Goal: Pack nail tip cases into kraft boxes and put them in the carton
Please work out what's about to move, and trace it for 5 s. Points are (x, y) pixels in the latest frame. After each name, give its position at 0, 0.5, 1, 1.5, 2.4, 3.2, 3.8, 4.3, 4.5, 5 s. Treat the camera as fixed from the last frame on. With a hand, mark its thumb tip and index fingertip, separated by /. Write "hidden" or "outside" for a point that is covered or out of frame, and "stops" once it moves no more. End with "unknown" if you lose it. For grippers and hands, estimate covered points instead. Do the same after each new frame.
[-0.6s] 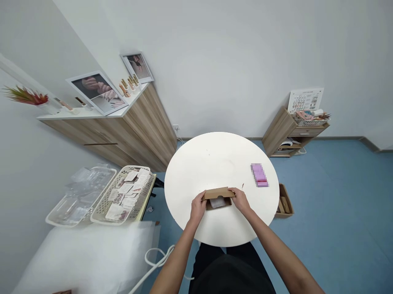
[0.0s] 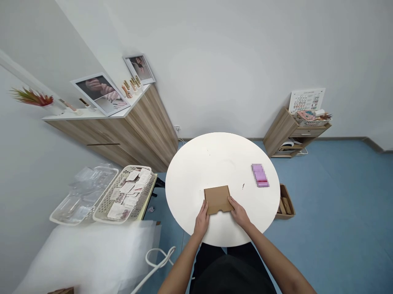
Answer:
small kraft mailer box: (218, 199) (216, 188) (216, 184) (216, 185) (216, 187) (215, 187) (286, 209) (329, 220) (321, 210) (277, 189)
left hand: (208, 215)/(208, 200) (205, 191)/(205, 186) (204, 185)/(206, 185) unknown
right hand: (234, 212)/(227, 197) (230, 189)/(227, 182) (229, 183)/(225, 179) (227, 181)/(227, 182) (231, 186)/(225, 180) (229, 190)/(224, 185) (303, 221)/(297, 212) (339, 233)/(334, 220) (329, 218)/(325, 209) (283, 190)/(282, 188)

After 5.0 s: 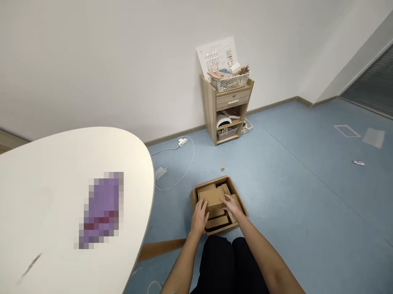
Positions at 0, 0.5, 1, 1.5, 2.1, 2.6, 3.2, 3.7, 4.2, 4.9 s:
small kraft mailer box: (212, 198) (207, 192) (208, 196) (208, 196) (208, 196) hidden hidden hidden hidden hidden
left hand: (205, 212)/(208, 201) (203, 201)/(207, 194) (208, 211)/(208, 199) outside/(206, 268) unknown
right hand: (221, 198)/(221, 193) (217, 198)/(214, 191) (215, 199)/(212, 194) (203, 241)/(201, 238) outside unknown

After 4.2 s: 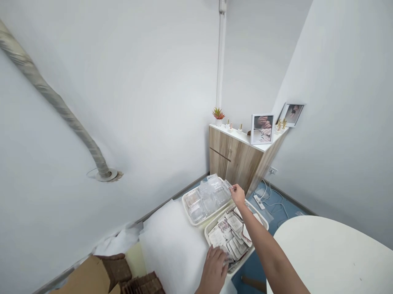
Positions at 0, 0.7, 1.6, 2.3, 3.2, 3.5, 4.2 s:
clear plastic hinged case: (228, 186) (277, 263) outside outside outside stops
card of pink nail tips: hidden hidden hidden hidden hidden (232, 259) (279, 262)
left hand: (226, 264)/(231, 256) (282, 270)/(277, 250) outside outside (226, 253)/(230, 248) (228, 252)/(231, 250) (274, 253)/(271, 252)
right hand: (231, 189)/(232, 188) (292, 293)/(291, 277) outside outside (259, 263)/(253, 258) (252, 258)/(246, 253) (305, 282)/(297, 275)

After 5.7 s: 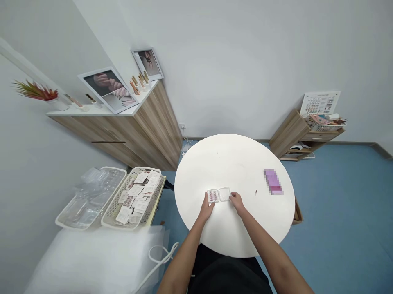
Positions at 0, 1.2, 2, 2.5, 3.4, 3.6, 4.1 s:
clear plastic hinged case: (219, 195) (215, 197) (226, 179) stops
card of pink nail tips: (212, 196) (215, 197) (226, 179) stops
left hand: (214, 202)/(206, 191) (210, 211)/(214, 197) (164, 233)/(168, 226) (120, 286)/(116, 273) (123, 280)/(132, 276) (122, 285)/(130, 272) outside/(133, 269)

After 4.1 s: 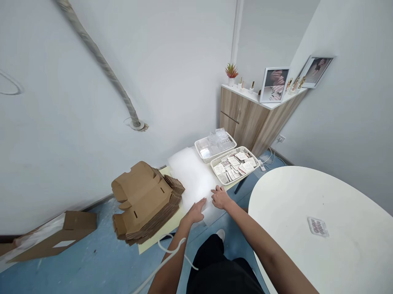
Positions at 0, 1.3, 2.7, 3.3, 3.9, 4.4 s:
clear plastic hinged case: (317, 226) (317, 226) (317, 226) (317, 226) (320, 219) (324, 218)
card of pink nail tips: (317, 226) (317, 226) (317, 226) (317, 226) (317, 219) (318, 218)
white foam wrapping sheet: (195, 181) (195, 180) (274, 210) (270, 212) (272, 212) (278, 212)
left hand: (200, 215)/(207, 199) (208, 196)/(212, 193) (266, 230)/(271, 231) (268, 239)/(267, 228) (270, 238)/(279, 223) unknown
right hand: (213, 200)/(214, 200) (218, 190)/(211, 187) (299, 246)/(290, 238) (292, 230)/(289, 224) (304, 219)/(309, 216) (314, 225)/(324, 219)

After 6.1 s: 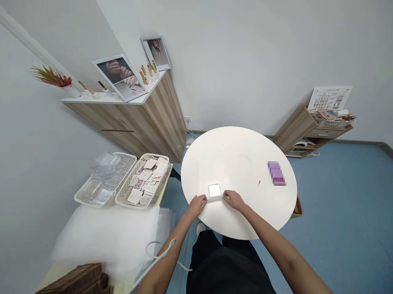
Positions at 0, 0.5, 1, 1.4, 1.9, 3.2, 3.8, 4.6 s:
white foam wrapping sheet: (212, 185) (212, 180) (212, 179) (212, 178) (213, 181) (217, 181) (218, 192) (215, 186)
left hand: (206, 200)/(207, 203) (210, 195)/(215, 187) (208, 198)/(214, 188) (208, 193)/(214, 185) (210, 194)/(214, 190) (210, 195)/(216, 183) (218, 202)/(218, 195) (210, 187)/(211, 181)
right hand: (225, 197)/(224, 199) (223, 186)/(222, 187) (220, 190)/(216, 185) (219, 192)/(214, 186) (222, 192)/(219, 190) (220, 195)/(217, 184) (226, 200)/(221, 195) (220, 186)/(221, 181)

